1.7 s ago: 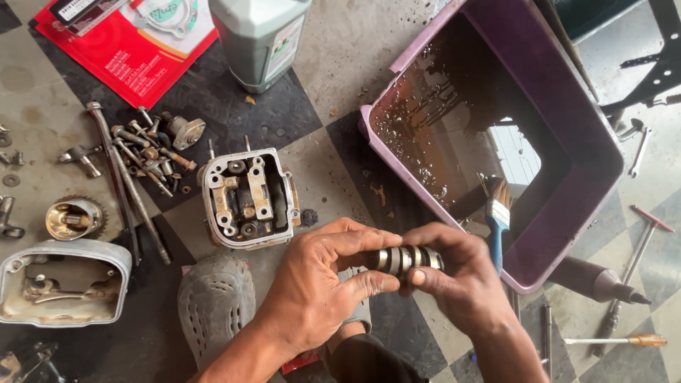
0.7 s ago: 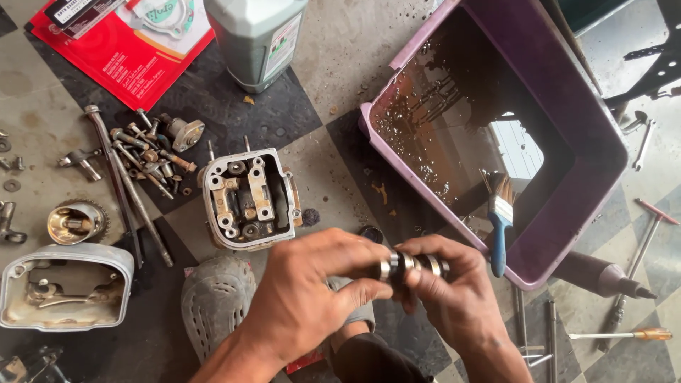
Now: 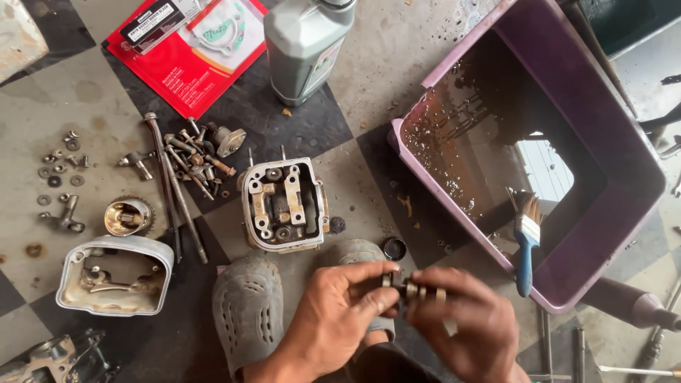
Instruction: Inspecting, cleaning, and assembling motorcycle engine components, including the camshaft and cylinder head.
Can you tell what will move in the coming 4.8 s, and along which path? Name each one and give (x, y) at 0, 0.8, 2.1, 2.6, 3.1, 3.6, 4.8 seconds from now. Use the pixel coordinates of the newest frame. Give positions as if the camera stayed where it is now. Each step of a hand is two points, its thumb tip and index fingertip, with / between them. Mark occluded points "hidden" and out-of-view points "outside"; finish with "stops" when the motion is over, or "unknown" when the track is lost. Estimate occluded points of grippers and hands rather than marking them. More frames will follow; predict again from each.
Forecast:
steel camshaft: (411, 289) (359, 267) (324, 194) (308, 195) (296, 196) (293, 196) (289, 202)
left hand: (392, 303)/(400, 275) (342, 277)/(342, 255) (285, 238)/(242, 186) (289, 239)/(247, 185) (290, 239)/(246, 184) (290, 239)/(247, 190) (261, 233)/(246, 192)
right hand: (417, 302)/(418, 291) (388, 269)/(382, 250) (343, 187)/(343, 189) (330, 183)/(329, 189) (319, 186)/(323, 188) (314, 191)/(318, 188) (313, 215)/(317, 199)

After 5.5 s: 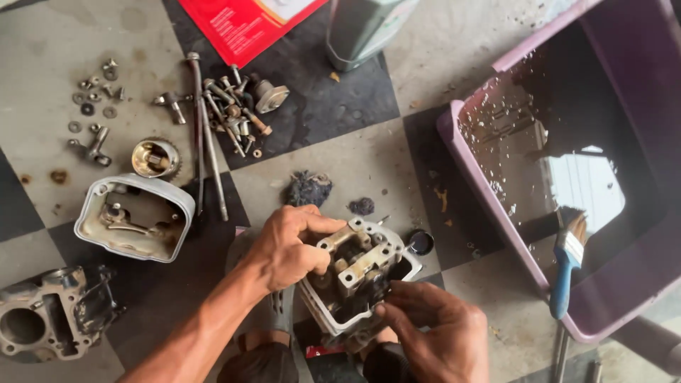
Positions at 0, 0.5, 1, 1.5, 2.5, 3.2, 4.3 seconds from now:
steel camshaft: (367, 276) (317, 274) (321, 267) (319, 265) (323, 260) stops
aluminium cylinder head: (356, 279) (318, 282) (319, 279) (316, 277) stops
left hand: (317, 267)/(344, 231) (284, 256)/(312, 230) (292, 251)/(317, 222) (290, 251)/(316, 226) (306, 267)/(315, 222) (319, 279)/(306, 219) (321, 271)/(308, 221)
right hand: (379, 307)/(390, 284) (334, 309)/(332, 278) (329, 330)/(320, 285) (339, 316)/(324, 280) (333, 288)/(327, 271) (337, 293)/(328, 266) (338, 291)/(335, 274)

